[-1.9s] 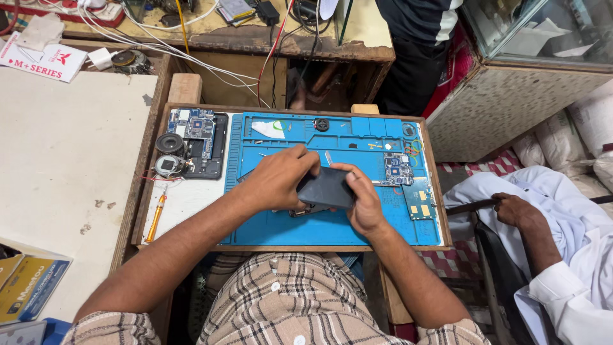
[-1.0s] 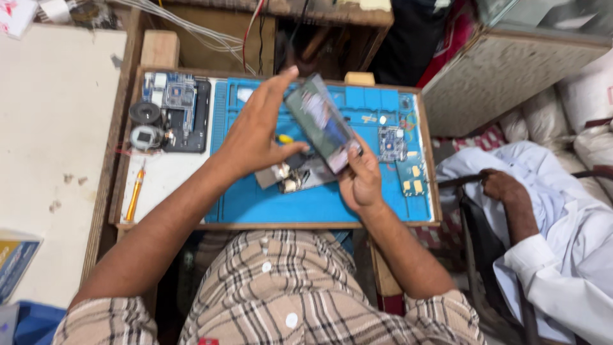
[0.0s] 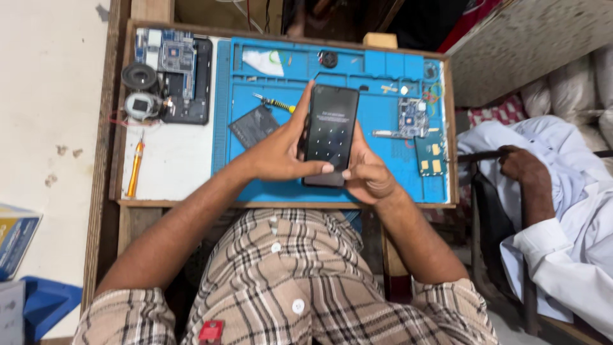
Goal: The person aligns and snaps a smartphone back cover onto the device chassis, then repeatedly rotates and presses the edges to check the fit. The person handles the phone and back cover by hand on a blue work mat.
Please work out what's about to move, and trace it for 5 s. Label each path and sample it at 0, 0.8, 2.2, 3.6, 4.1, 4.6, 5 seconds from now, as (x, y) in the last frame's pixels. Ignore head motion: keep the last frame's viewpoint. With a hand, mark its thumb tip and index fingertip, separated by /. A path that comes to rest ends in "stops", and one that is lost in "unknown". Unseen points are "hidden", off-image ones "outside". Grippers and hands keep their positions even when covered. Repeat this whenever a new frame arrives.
black smartphone: (330, 135) (413, 61) outside (416, 94) (414, 101) (412, 104) (410, 96)
left hand: (328, 168)/(308, 77) (295, 143)/(292, 105) (297, 155)/(290, 125) (163, 97)/(231, 51) (294, 160)/(298, 142) (179, 140)/(235, 43) (280, 127)/(280, 120)
right hand: (349, 177)/(335, 105) (465, 67)/(420, 28) outside (468, 115)/(406, 80) (430, 102)/(402, 91) (430, 102)/(404, 87) (412, 100)/(401, 87)

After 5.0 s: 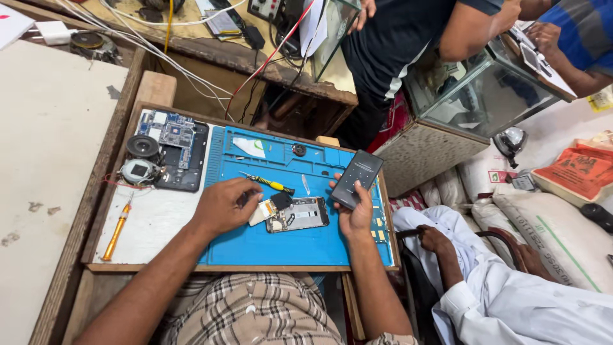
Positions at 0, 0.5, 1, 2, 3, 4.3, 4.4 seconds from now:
left hand: (259, 197)/(259, 191) (259, 202)/(259, 198) (258, 202)/(256, 199) (260, 205)/(256, 203) (260, 210)/(257, 205) (259, 204)/(261, 200) (260, 204)/(260, 201)

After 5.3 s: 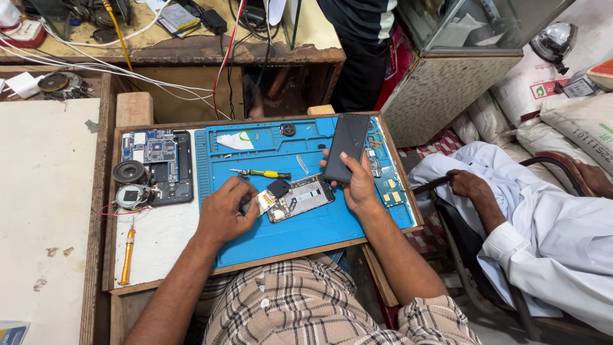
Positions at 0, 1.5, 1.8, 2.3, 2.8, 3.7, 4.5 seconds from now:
black smartphone: (346, 149) (326, 145) (327, 157) (321, 173) (308, 198) (305, 203) (303, 191)
left hand: (255, 200)/(254, 197) (295, 166)/(293, 139) (292, 168)/(291, 155) (294, 197)/(296, 190) (297, 204)/(293, 200) (294, 202)/(284, 202) (292, 189)/(288, 187)
right hand: (343, 154)/(341, 142) (331, 158)/(325, 144) (329, 169)/(325, 155) (317, 179)/(316, 170) (302, 199)/(307, 187) (302, 205)/(306, 194) (304, 198)/(306, 185)

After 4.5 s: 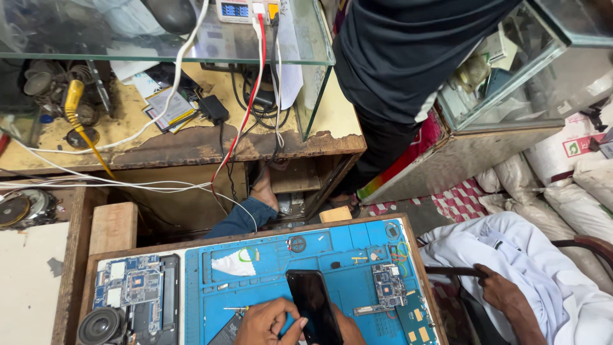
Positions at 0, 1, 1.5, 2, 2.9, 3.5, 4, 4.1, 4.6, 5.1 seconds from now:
left hand: (302, 322)/(296, 319) (307, 327)/(299, 321) (303, 323)/(281, 329) (300, 322)/(289, 307) (300, 326)/(289, 317) (301, 326)/(291, 319) (300, 327)/(284, 329) stops
right hand: (314, 324)/(316, 291) (307, 341)/(309, 296) (308, 343)/(311, 296) outside/(308, 300) outside/(305, 306) outside/(306, 304) (303, 343)/(304, 290) outside/(305, 293) stops

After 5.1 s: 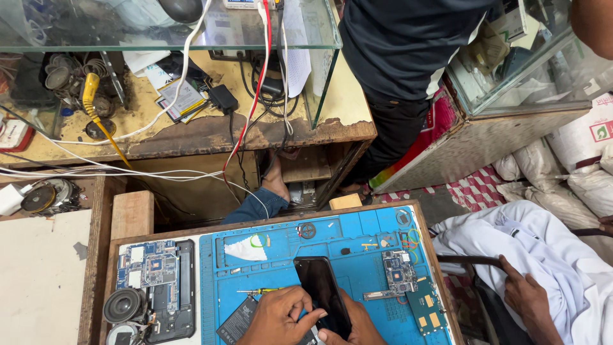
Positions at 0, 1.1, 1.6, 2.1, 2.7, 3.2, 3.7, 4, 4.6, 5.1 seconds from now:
left hand: (321, 315)/(303, 314) (323, 316)/(305, 314) (322, 316)/(305, 315) (322, 316)/(306, 313) (322, 320)/(307, 315) (316, 314)/(300, 312) (310, 313)/(298, 303) (330, 314)/(318, 306) (327, 315)/(316, 304) (326, 318)/(313, 305)

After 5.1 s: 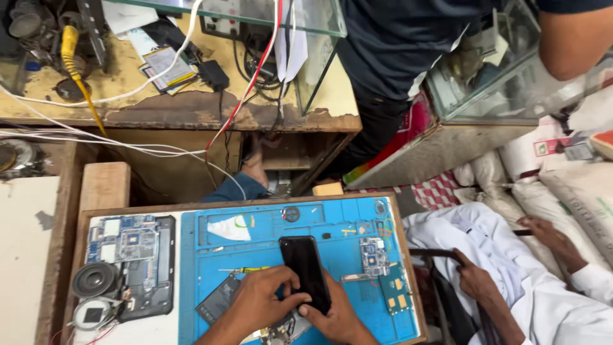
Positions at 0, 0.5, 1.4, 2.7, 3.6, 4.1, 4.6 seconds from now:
black smartphone: (305, 274) (313, 273) (302, 290) (299, 294) (300, 292) (299, 288) (300, 286)
left hand: (308, 301)/(296, 288) (308, 293)/(300, 287) (307, 303)/(295, 278) (303, 302)/(299, 275) (306, 296)/(298, 269) (307, 307)/(300, 272) (308, 307)/(299, 276)
right hand: (305, 310)/(310, 269) (307, 307)/(310, 263) (302, 338)/(309, 271) (295, 341)/(301, 272) (293, 335)/(298, 265) (290, 333)/(297, 264) (292, 328)/(298, 264)

